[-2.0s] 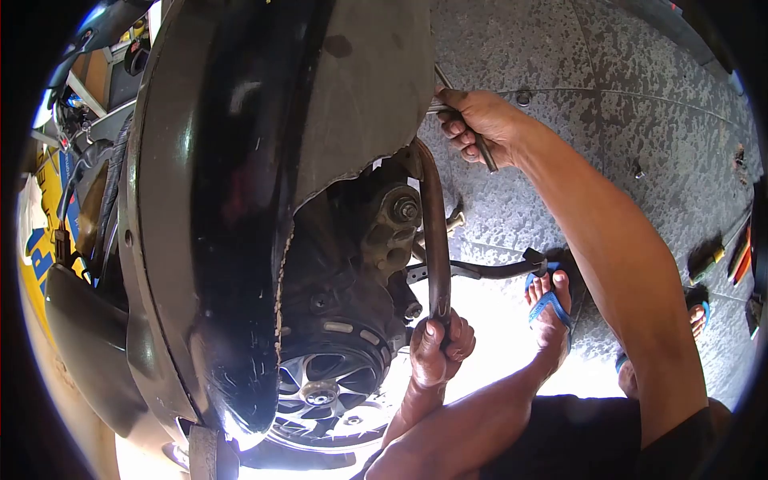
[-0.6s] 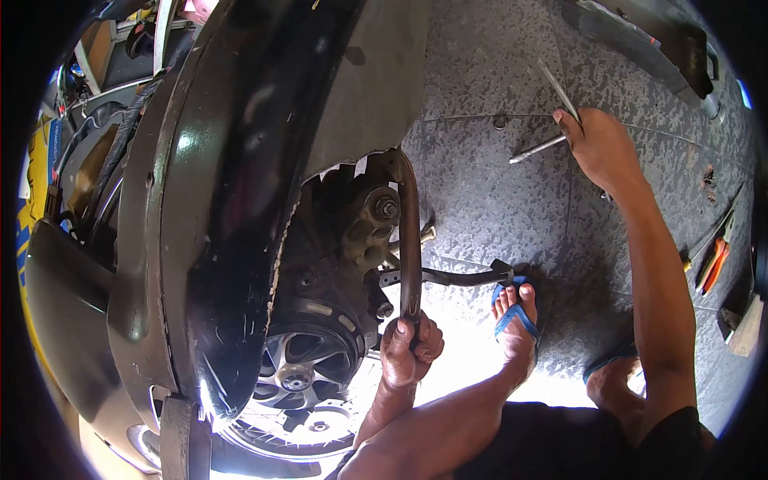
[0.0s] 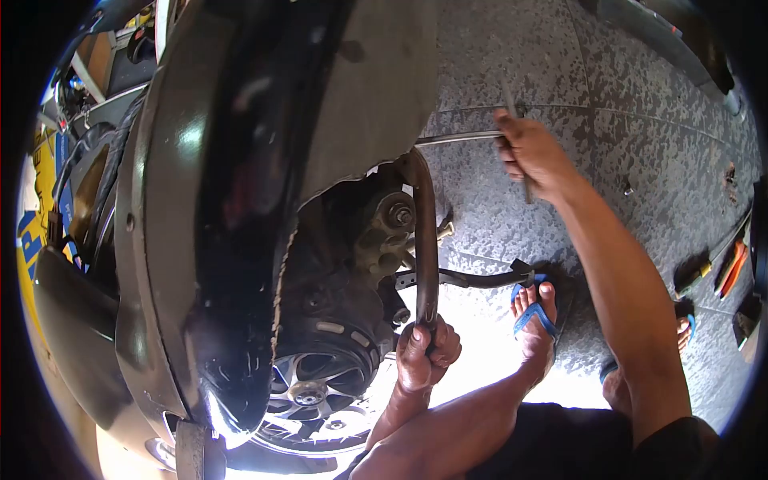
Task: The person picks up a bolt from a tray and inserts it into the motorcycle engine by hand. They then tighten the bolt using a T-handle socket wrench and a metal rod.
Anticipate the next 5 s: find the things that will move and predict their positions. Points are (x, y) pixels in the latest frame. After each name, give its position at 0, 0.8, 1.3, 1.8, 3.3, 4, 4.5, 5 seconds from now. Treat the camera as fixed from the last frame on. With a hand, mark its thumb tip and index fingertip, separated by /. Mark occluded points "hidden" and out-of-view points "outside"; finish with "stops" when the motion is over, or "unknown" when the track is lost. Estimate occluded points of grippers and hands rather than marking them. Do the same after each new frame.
T-handle socket wrench: (490, 134) (443, 150) (443, 145) (451, 136) (575, 241) stops
small metal bolt: (539, 153) (539, 153) (539, 153) (539, 153) (505, 179) (493, 202) stops
right hand: (500, 108)/(507, 139) (433, 123)/(438, 155) (430, 141)/(424, 143) (449, 141)/(435, 132) (517, 190)/(512, 185) (497, 217)/(500, 215) stops

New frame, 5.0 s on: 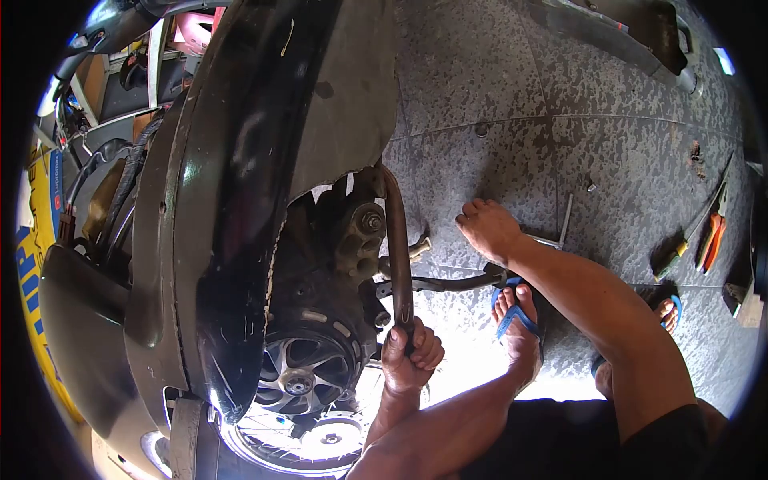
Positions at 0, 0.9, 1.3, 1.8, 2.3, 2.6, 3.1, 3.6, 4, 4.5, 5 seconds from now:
T-handle socket wrench: (546, 241) (549, 240) (550, 240) (514, 334) (499, 352) (502, 348) (504, 346) (516, 205) (453, 162) (414, 147) (409, 137)
small metal bolt: (462, 215) (474, 212) (501, 216) (452, 354) hidden hidden hidden (432, 193) hidden hidden hidden
right hand: (470, 226)/(469, 223) (481, 225)/(481, 218) (513, 225)/(515, 215) (497, 343)/(485, 326) (469, 363)/(469, 349) (525, 327)/(526, 316) (525, 335)/(516, 338) (533, 202)/(525, 205) (462, 155)/(456, 160) (419, 137)/(412, 141) (407, 129)/(402, 135)

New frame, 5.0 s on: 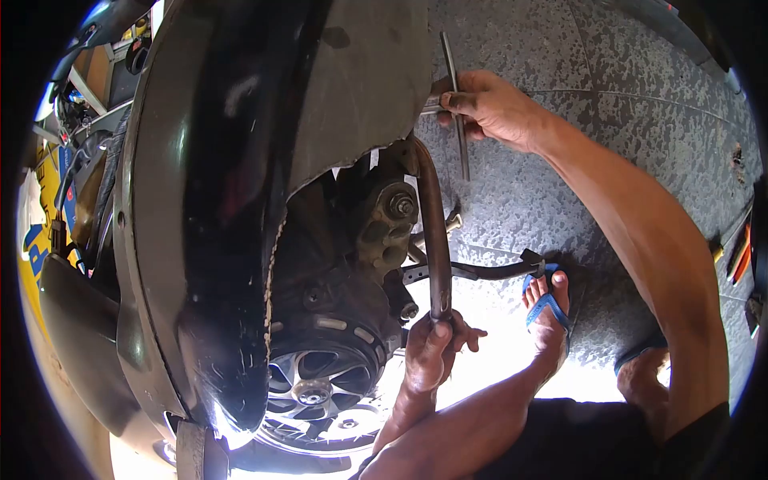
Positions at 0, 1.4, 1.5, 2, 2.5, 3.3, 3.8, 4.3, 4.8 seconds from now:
left hand: (435, 321)/(460, 333) (448, 315)/(459, 333) (447, 314)/(459, 332) (445, 319)/(458, 335) (435, 328)/(459, 337) (443, 333)/(466, 338) (442, 345)/(473, 340) (443, 340)/(472, 340) (446, 337)/(473, 338)
right hand: (441, 95)/(434, 102) (450, 77)/(441, 109) (450, 82)/(430, 100) (464, 66)/(448, 117) (467, 75)/(439, 71) (451, 73)/(424, 85) (473, 42)/(430, 87) (444, 67)/(427, 102) (462, 68)/(440, 71)

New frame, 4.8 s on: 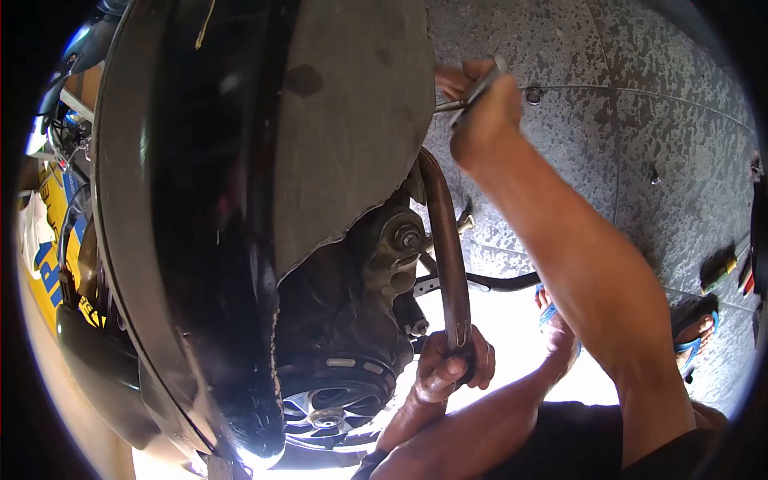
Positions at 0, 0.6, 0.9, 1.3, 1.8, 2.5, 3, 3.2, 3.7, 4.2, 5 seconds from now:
T-handle socket wrench: (460, 104) (450, 120) (446, 120) (447, 122) (446, 124) (447, 123) (446, 124) (450, 119) (453, 122) (464, 124) (688, 148)
curved metal rod: (451, 259) (451, 258) (448, 261) (449, 264) (446, 262) (446, 259) (447, 259) (447, 260) (446, 261) (444, 261) (439, 271)
left hand: (453, 363)/(481, 358) (453, 358)/(483, 349) (439, 360)/(475, 359) (451, 352)/(475, 352) (437, 352)/(469, 354) (430, 328)/(467, 345) (444, 331)/(477, 333) (442, 342)/(481, 334) (437, 344)/(469, 355) (425, 345)/(462, 358) (425, 344)/(456, 354)
right hand: (469, 68)/(445, 70) (455, 68)/(447, 119) (439, 66)/(454, 118) (446, 62)/(462, 116) (444, 65)/(458, 119) (446, 63)/(459, 117) (448, 68)/(457, 120) (443, 78)/(439, 114) (436, 100)/(425, 117) (458, 106)/(453, 113) (688, 105)/(684, 122)

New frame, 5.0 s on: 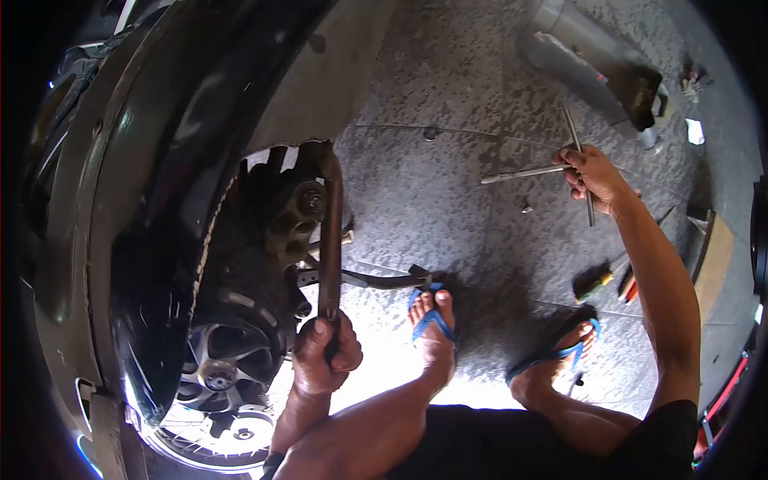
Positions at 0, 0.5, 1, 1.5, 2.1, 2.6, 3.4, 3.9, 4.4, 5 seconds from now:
T-handle socket wrench: (554, 168) (595, 213) (603, 216) (603, 216) (603, 216) (601, 218) (455, 274) (455, 286) (411, 346) (418, 315)
small metal bolt: (526, 209) (526, 209) (525, 214) (529, 199) (528, 198) (532, 196) (457, 258) (466, 279) (350, 336) hidden
left hand: (314, 316)/(342, 334) (312, 315)/(342, 335) (311, 316)/(342, 336) (312, 315)/(342, 334) (313, 317)/(342, 335) (313, 316)/(341, 335) (313, 317)/(341, 336) (312, 317)/(341, 335) (302, 329)/(346, 335) (341, 337)/(349, 330)
right hand: (564, 147)/(558, 160) (613, 204)/(625, 214) (534, 212)/(530, 203) (541, 198)/(544, 190) (543, 198)/(536, 190) (550, 202)/(540, 193) (455, 263)/(460, 247) (458, 283)/(456, 274) (413, 352)/(407, 335) (433, 309)/(429, 275)

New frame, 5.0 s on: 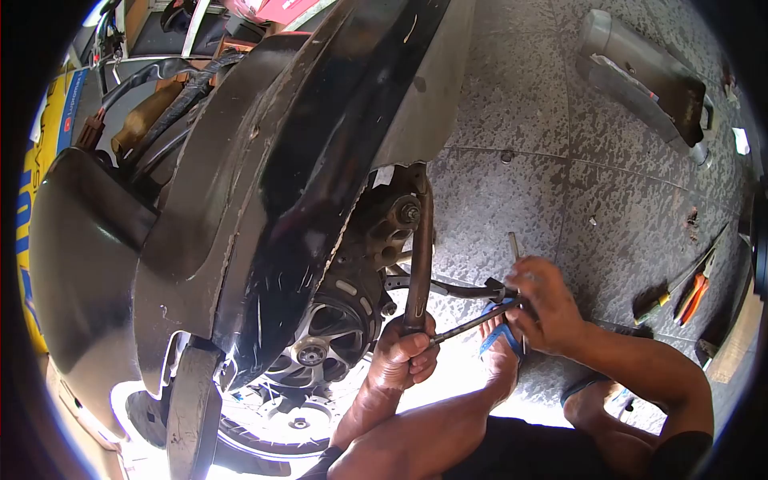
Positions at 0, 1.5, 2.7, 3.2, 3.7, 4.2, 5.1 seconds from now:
T-handle socket wrench: (494, 313) (471, 157) (463, 142) (465, 143) (467, 146) (463, 139) (464, 150)
left hand: (423, 333)/(429, 329) (389, 322)/(420, 337) (398, 327)/(432, 324) (405, 322)/(429, 333) (398, 323)/(432, 327) (413, 330)/(428, 343) (412, 331)/(424, 343)
right hand: (505, 316)/(505, 284) (469, 143)/(460, 154) (447, 136)/(431, 131) (476, 122)/(441, 122) (481, 130)/(440, 154) (454, 127)/(430, 138) (484, 121)/(455, 155)

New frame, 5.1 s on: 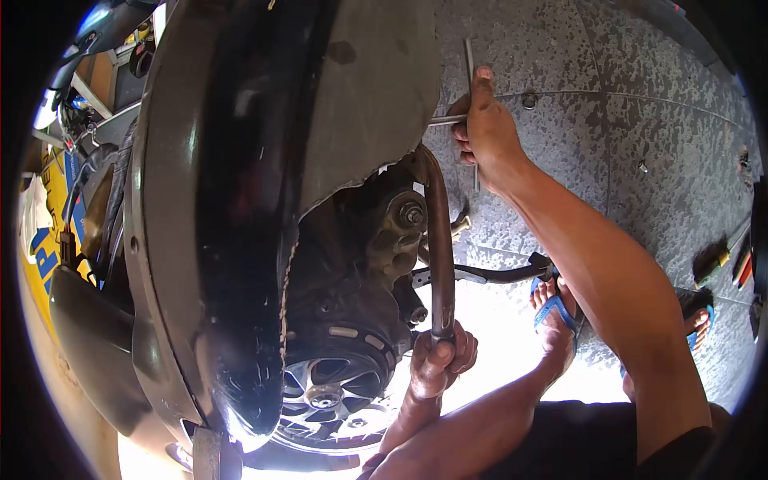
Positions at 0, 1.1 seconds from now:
T-handle socket wrench: (457, 119) (619, 109)
right hand: (486, 66)/(460, 116) (612, 81)/(626, 105)

